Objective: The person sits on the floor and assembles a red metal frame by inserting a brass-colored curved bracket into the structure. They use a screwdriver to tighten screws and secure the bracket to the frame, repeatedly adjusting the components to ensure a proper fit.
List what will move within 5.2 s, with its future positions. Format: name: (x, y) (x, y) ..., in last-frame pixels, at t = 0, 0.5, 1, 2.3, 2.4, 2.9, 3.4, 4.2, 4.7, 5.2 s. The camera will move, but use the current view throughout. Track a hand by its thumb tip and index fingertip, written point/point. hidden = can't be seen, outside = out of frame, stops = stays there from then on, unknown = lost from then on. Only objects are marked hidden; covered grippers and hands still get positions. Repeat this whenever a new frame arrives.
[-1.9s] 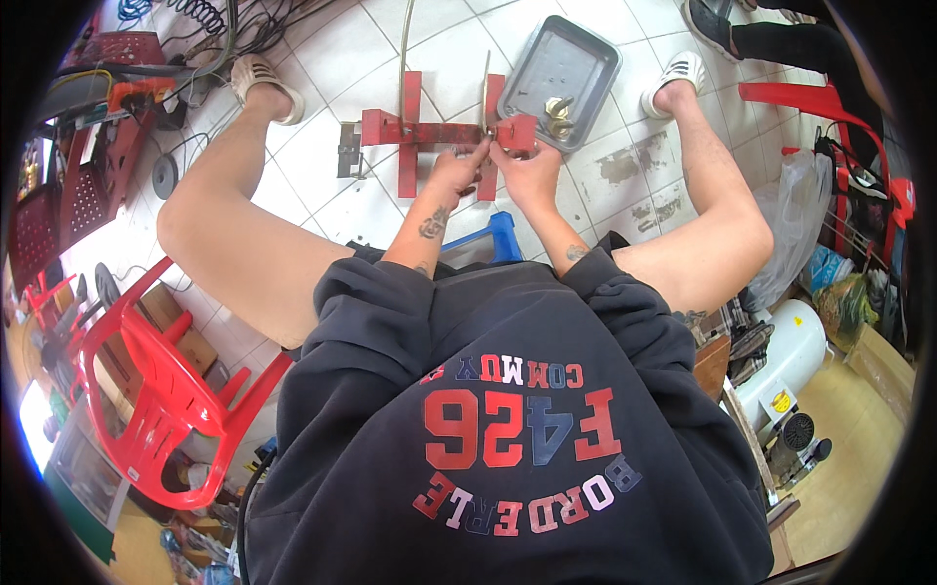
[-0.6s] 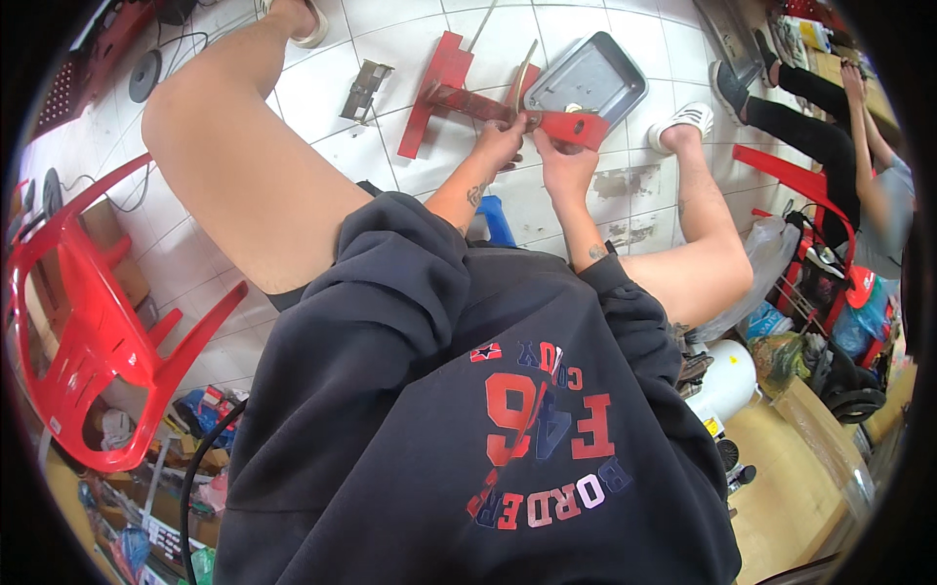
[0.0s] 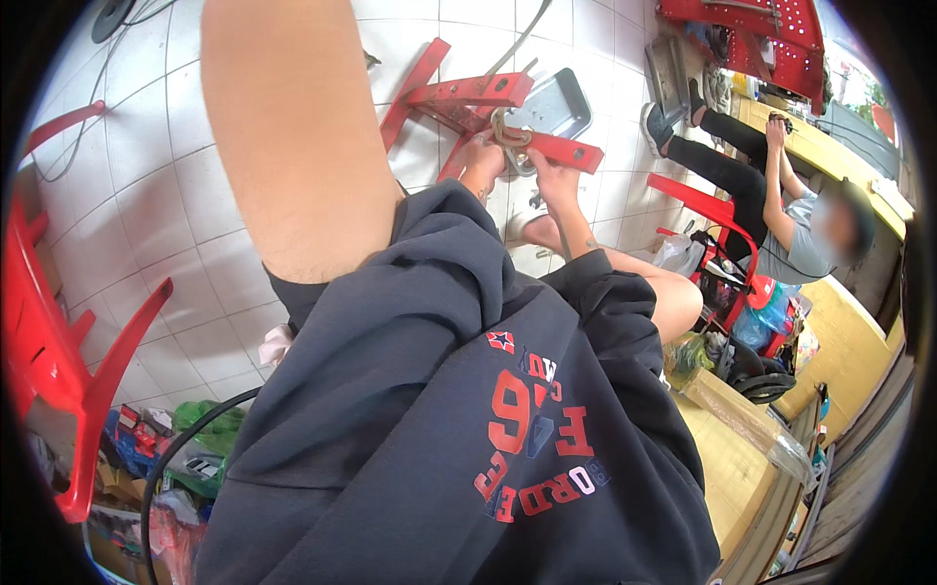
curved brass slotted bracket: (505, 129) (511, 95) (522, 90) (535, 139) (533, 139) (531, 140) (528, 135) (527, 135) (535, 79) (531, 83)
left hand: (496, 145)/(499, 129) (503, 135)/(505, 128) (501, 139)/(506, 138) (482, 189)/(472, 184) (484, 175)/(475, 169) (510, 132)/(507, 145) (565, 133)/(553, 133) (562, 129)/(551, 135) (562, 133)/(551, 136) (539, 136)/(521, 135)
right hand: (530, 148)/(534, 142) (570, 115)/(551, 119) (523, 71)/(520, 89) (549, 64)/(545, 78) (545, 65)/(543, 78) (539, 68)/(536, 82) (536, 67)/(534, 81) (530, 68)/(527, 82) (527, 91)/(534, 75) (520, 77)/(521, 89)

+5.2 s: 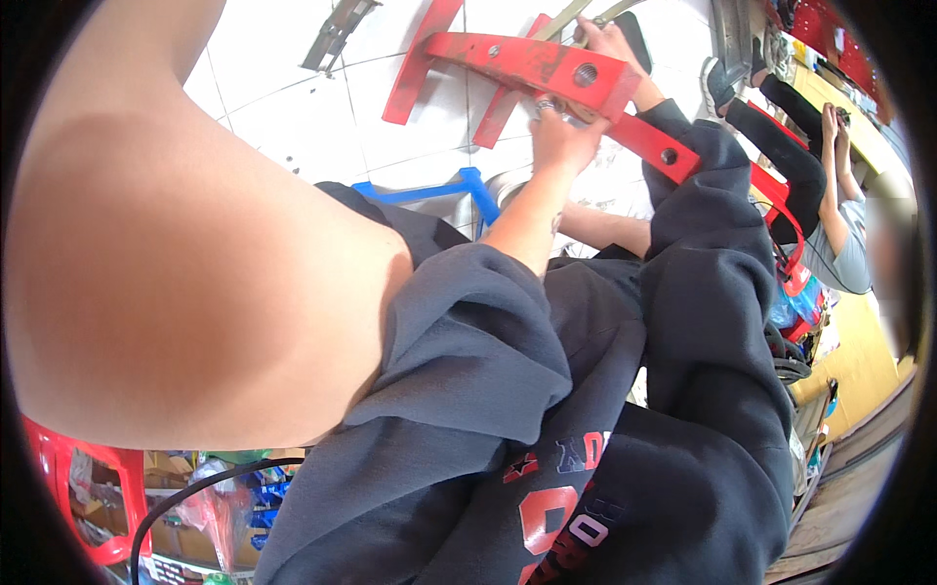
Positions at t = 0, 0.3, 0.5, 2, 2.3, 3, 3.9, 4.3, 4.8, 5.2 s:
curved brass slotted bracket: (586, 29) (570, 25) (567, 38) (573, 40) (574, 41) (564, 38) (564, 33) (558, 31) (563, 33) (564, 41)
left hand: (600, 107)/(573, 99) (589, 97)/(567, 87) (591, 96)/(570, 91) (585, 93)/(571, 98) (583, 94)/(568, 99) (573, 101)/(572, 95) (582, 92)/(564, 95) stops
right hand: (570, 18)/(569, 32) (561, 13)/(560, 40) (561, 10)/(558, 37) (558, 10)/(542, 28) (559, 11)/(544, 29) (543, 10)/(528, 27) (533, 14)/(522, 27) (521, 16)/(513, 27) (531, 13)/(518, 27) (537, 16)/(526, 38)

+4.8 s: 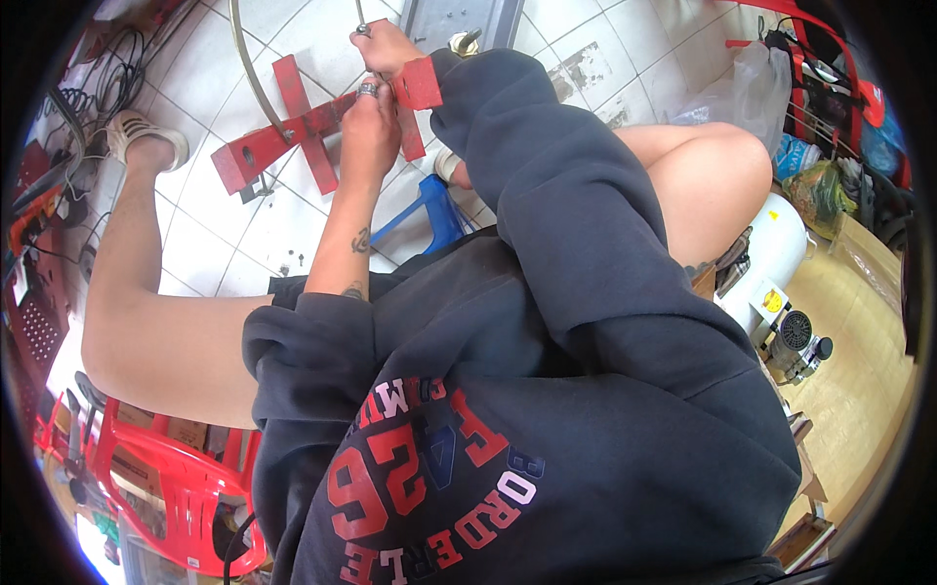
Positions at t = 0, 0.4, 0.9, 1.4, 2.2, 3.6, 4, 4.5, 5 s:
curved brass slotted bracket: (365, 37) (370, 41) (360, 34) (367, 34) (373, 12) (370, 32) stops
left hand: (385, 86)/(387, 94) (386, 85)/(389, 94) (382, 85)/(388, 93) (381, 87)/(388, 94) outside (385, 96)/(384, 95) (387, 90)/(387, 94) (383, 82)/(385, 101) (380, 77)/(380, 106)
right hand: (350, 37)/(362, 49) (349, 38)/(373, 52) (403, 65)/(402, 89) (406, 73)/(402, 98) (400, 61)/(391, 79) (355, 47)/(365, 60) stops

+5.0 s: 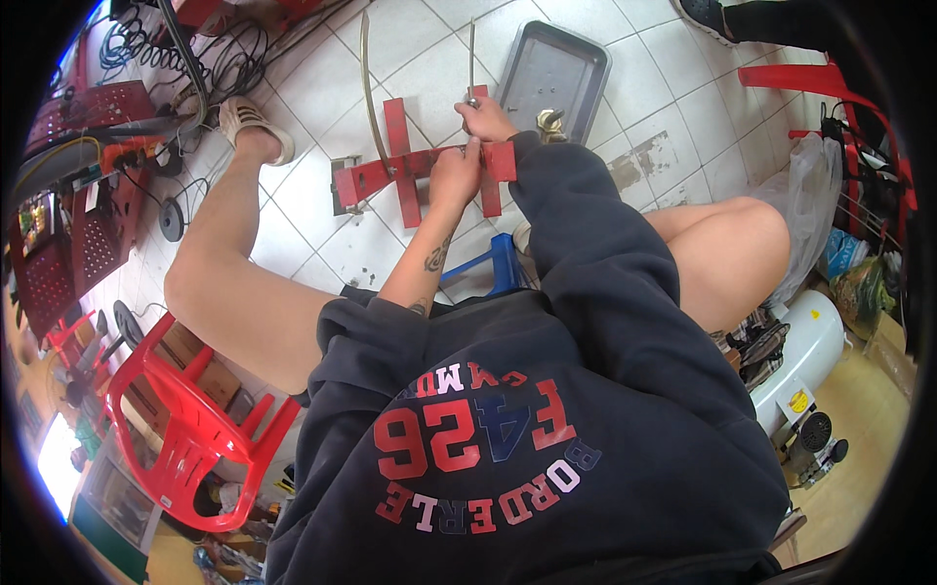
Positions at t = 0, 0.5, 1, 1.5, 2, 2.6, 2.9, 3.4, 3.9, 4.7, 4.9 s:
curved brass slotted bracket: (471, 98) (470, 96) (474, 102) (472, 105) (479, 109) (482, 119) (484, 121) (474, 113) stops
left hand: (473, 141)/(470, 165) (475, 148)/(473, 152) (478, 155)/(481, 161) (477, 147)/(480, 158) (470, 180)/(475, 183) (484, 166)/(494, 171) (482, 174)/(498, 176) (484, 166)/(501, 172) (484, 167)/(506, 167) (485, 170)/(510, 169) (490, 180)/(507, 180)
right hand: (454, 106)/(460, 118) (453, 99)/(459, 113) (454, 101)/(458, 117) (455, 100)/(459, 114) (462, 102)/(464, 114) (466, 100)/(473, 121) (469, 96)/(476, 116) (465, 90)/(469, 108) stops

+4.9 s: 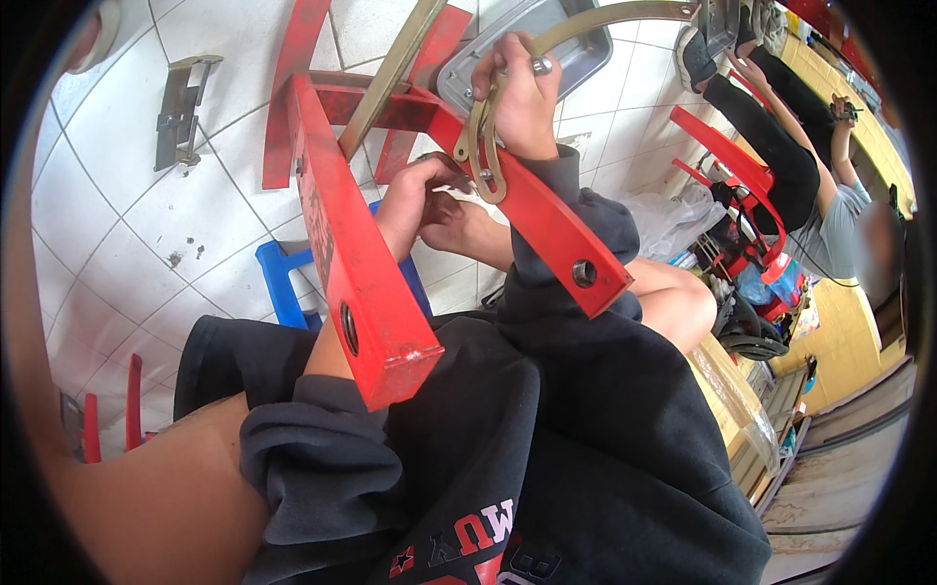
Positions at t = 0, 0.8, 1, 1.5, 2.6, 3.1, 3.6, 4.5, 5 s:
curved brass slotted bracket: (495, 82) (499, 90) (500, 87) (522, 83) (529, 68) (523, 58) (527, 51) (533, 57) (549, 66)
left hand: (439, 165)/(456, 168) (399, 158)/(398, 162) (404, 153)/(405, 160) (474, 157)/(454, 163) (467, 149)/(448, 153) (465, 153)/(452, 143) (468, 159)/(464, 144) (484, 152)/(458, 151) (472, 156)/(460, 157)
right hand: (511, 35)/(495, 62) (517, 34)/(497, 59) (516, 35)/(495, 59) (513, 30)/(489, 54) (491, 18)/(466, 31) (484, 12)/(460, 26) (483, 11)/(457, 20) (487, 14)/(461, 22) (501, 25)/(474, 24)

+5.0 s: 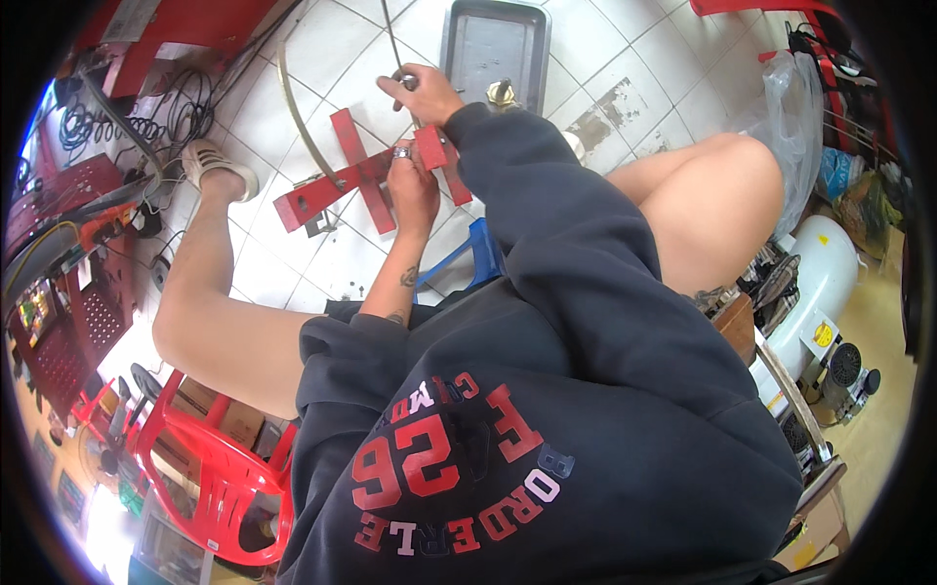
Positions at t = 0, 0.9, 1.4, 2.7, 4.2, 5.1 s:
brass disc fitting with stem: (501, 94) (501, 94) (501, 94) (501, 94) (510, 60) (510, 60)
small dark screwdriver tool: hidden hidden outside hidden hidden (499, 81)
left hand: (422, 147)/(424, 153) (741, 493)/(711, 462) (696, 310)/(679, 320) (419, 164)/(413, 153) (449, 148)/(434, 132) (453, 161)/(434, 131)
right hand: (386, 82)/(397, 87) outside outside (460, 107)/(467, 103) (498, 65)/(513, 63) (495, 94)/(499, 87)

